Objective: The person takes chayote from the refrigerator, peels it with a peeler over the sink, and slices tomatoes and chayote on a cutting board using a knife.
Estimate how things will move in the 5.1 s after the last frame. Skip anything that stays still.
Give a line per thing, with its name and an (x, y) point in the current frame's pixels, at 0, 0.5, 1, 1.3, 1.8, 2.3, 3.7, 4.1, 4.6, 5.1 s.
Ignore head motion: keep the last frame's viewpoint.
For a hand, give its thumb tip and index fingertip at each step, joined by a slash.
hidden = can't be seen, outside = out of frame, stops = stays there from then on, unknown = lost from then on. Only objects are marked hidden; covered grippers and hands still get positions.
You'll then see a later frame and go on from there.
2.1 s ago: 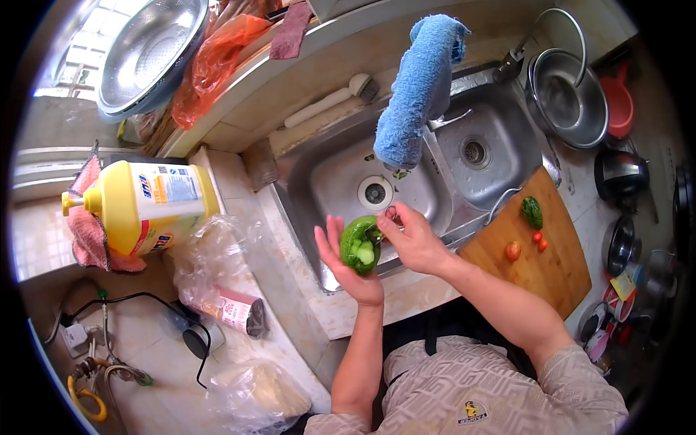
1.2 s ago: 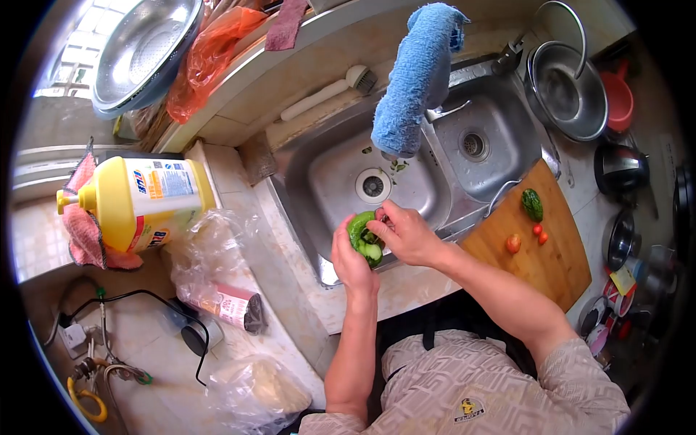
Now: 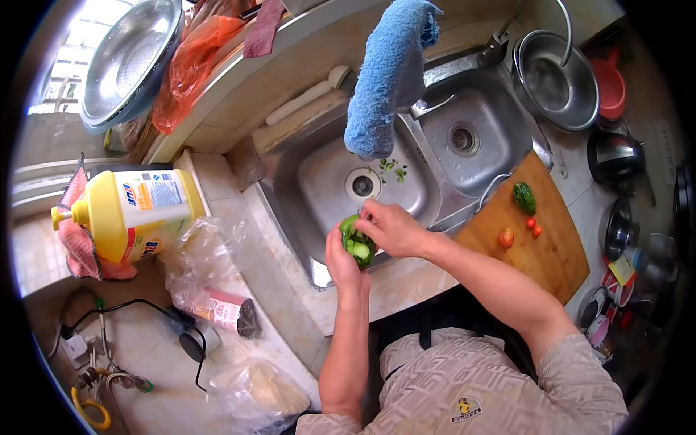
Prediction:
large green chayote: (358, 243) (360, 247) (358, 252) (354, 254) (347, 255) (357, 257) (361, 240) (353, 245) (352, 247) (345, 248)
small metal peeler: (363, 222) (371, 224) (372, 226) (361, 221) (364, 225) (360, 232) (362, 210) (380, 194) (355, 224) (355, 216)
left hand: (331, 229)/(344, 218) (343, 228)/(363, 223) (347, 232)/(366, 230) (341, 232)/(361, 230) (335, 235)/(359, 229) (340, 233)/(357, 231) (340, 228)/(355, 218) (330, 235)/(340, 226) (329, 235)/(343, 227) (317, 239)/(333, 226)
right hand: (361, 216)/(370, 214) (370, 237)/(379, 225) (371, 238)/(380, 228) (362, 222)/(372, 212) (360, 224)/(369, 216) (357, 239)/(367, 232) (361, 206)/(375, 201) (369, 195)/(382, 194) (354, 228)/(364, 223) (351, 209)/(362, 208)

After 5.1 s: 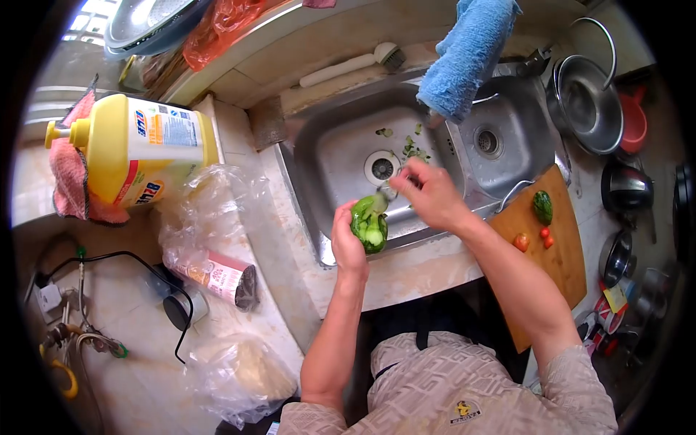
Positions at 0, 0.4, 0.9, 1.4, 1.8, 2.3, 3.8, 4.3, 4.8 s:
large green chayote: (369, 224) (376, 225) (362, 199) (379, 220) (384, 225) (370, 220) (374, 226) (367, 216) (364, 202)
small metal peeler: (390, 190) (380, 200) (411, 184) (402, 221) (405, 202) (399, 212) (388, 203) (389, 197) (392, 203)
left hand: (340, 210)/(359, 199) (343, 208)/(354, 196) (370, 200)/(354, 186) (359, 202)/(377, 198) (362, 208)/(374, 205) (347, 208)/(370, 205) (350, 192)/(387, 199) (346, 187)/(374, 190) (333, 210)/(353, 186)
right hand: (389, 181)/(399, 183) (372, 208)/(383, 209) (412, 178)/(418, 184) (394, 228)/(399, 226) (403, 191)/(408, 196) (396, 198)/(394, 198) (379, 205)/(385, 200) (390, 182)/(389, 185) (387, 209)/(390, 202)

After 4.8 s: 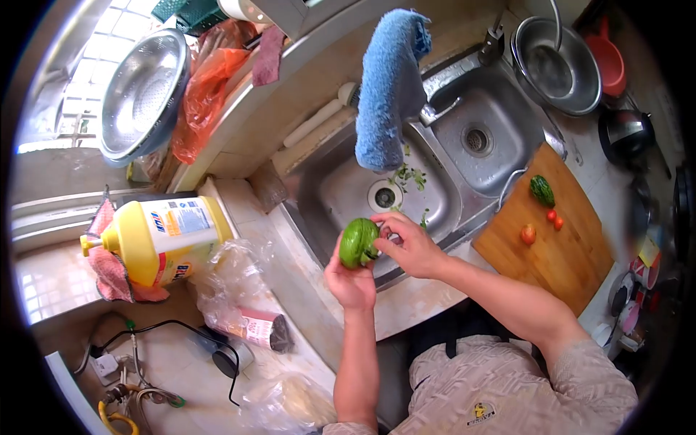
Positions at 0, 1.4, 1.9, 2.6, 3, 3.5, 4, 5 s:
large green chayote: (359, 243) (384, 262) (387, 277) (370, 286) (378, 282) (384, 276) (385, 273) (379, 265)
small metal peeler: (382, 238) (410, 239) (403, 244) (392, 234) (397, 244) (401, 234) (404, 229) (393, 254)
left hand: (333, 256)/(347, 231) (361, 253)/(388, 241) (364, 262)/(393, 258) (343, 280)/(385, 271) (371, 291)/(379, 266) (400, 284)/(385, 256) (396, 282)/(374, 233) (349, 256)/(381, 241)
right hand: (377, 245)/(381, 237) (403, 239)/(405, 240) (399, 246)/(404, 243) (387, 234)/(394, 237) (390, 243)/(397, 249) (396, 236)/(403, 241) (397, 229)/(404, 235) (391, 256)/(396, 248)

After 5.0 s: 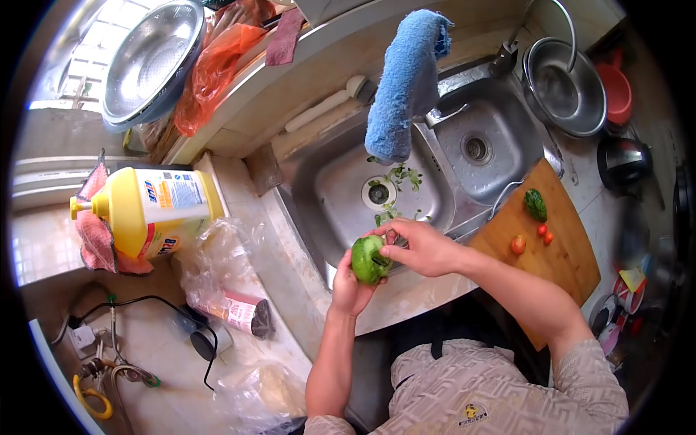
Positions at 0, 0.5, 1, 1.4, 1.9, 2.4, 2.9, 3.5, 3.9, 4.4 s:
large green chayote: (370, 259) (375, 268) (355, 268) (355, 269) (349, 271) (349, 277) (370, 268) (368, 267) (378, 276) (375, 267)
small metal peeler: (386, 248) (394, 223) (380, 234) (377, 230) (377, 236) (384, 214) (383, 265) (378, 256) (379, 226) (379, 226)
left hand: (341, 246)/(373, 235) (344, 252)/(378, 245) (329, 255)/(361, 240) (332, 253)/(364, 244) (344, 260)/(359, 250) (324, 271)/(351, 242) (346, 251)/(378, 258) (338, 255)/(380, 248) (356, 252)/(390, 255) (354, 243)/(379, 247)
right hand: (384, 250)/(389, 242) (389, 227)/(398, 226) (379, 232)/(388, 233) (372, 229)/(377, 233) (371, 236)/(380, 240) (390, 220)/(397, 212) (381, 278)/(386, 264) (375, 261)/(379, 251) (378, 227)/(388, 227) (383, 224)/(385, 218)

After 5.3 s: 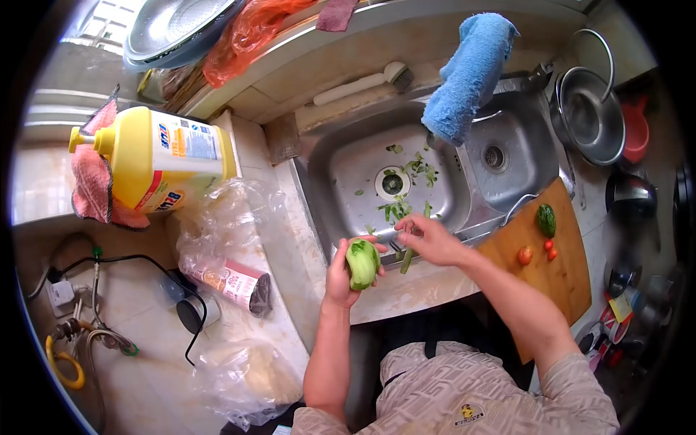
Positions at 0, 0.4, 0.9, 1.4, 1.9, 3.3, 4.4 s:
large green chayote: (362, 264) (381, 267) (357, 262) (343, 252) (371, 261) (360, 261) (378, 271)
small metal peeler: (400, 239) (401, 234) (412, 227) (394, 233) (395, 253) (404, 209) (410, 242)
left hand: (340, 239)/(372, 238) (367, 242)/(391, 247) (330, 242)/(375, 242) (315, 252)/(330, 227) (356, 250)/(365, 245) (342, 236)/(371, 243) (382, 265)/(376, 259)
right hand: (398, 243)/(401, 238) (395, 234)/(402, 240) (409, 218)/(416, 221) (390, 235)/(398, 236) (385, 264)/(380, 238) (391, 205)/(400, 214) (401, 244)/(406, 245)

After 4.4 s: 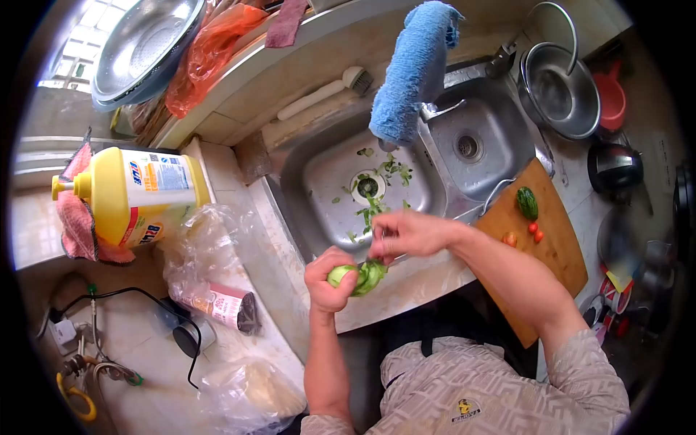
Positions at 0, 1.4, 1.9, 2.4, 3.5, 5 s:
large green chayote: (357, 277) (462, 278) (524, 271) (521, 262) (521, 262) hidden
small dark green chayote: (526, 202) (526, 202) (526, 202) (510, 201) (360, 261) (365, 248)
small metal peeler: (382, 246) (490, 183) (576, 214) (582, 224) (361, 253) (368, 236)
left hand: (357, 272)/(351, 267) (474, 289)/(470, 267) (526, 279)/(531, 260) (529, 212)/(522, 195) (334, 257)/(355, 250) (344, 246)/(360, 236)
right hand: (373, 249)/(379, 249) (487, 172)/(485, 177) (581, 208)/(578, 215) (581, 221)/(577, 220) (353, 260)/(364, 252) (369, 250)/(374, 237)

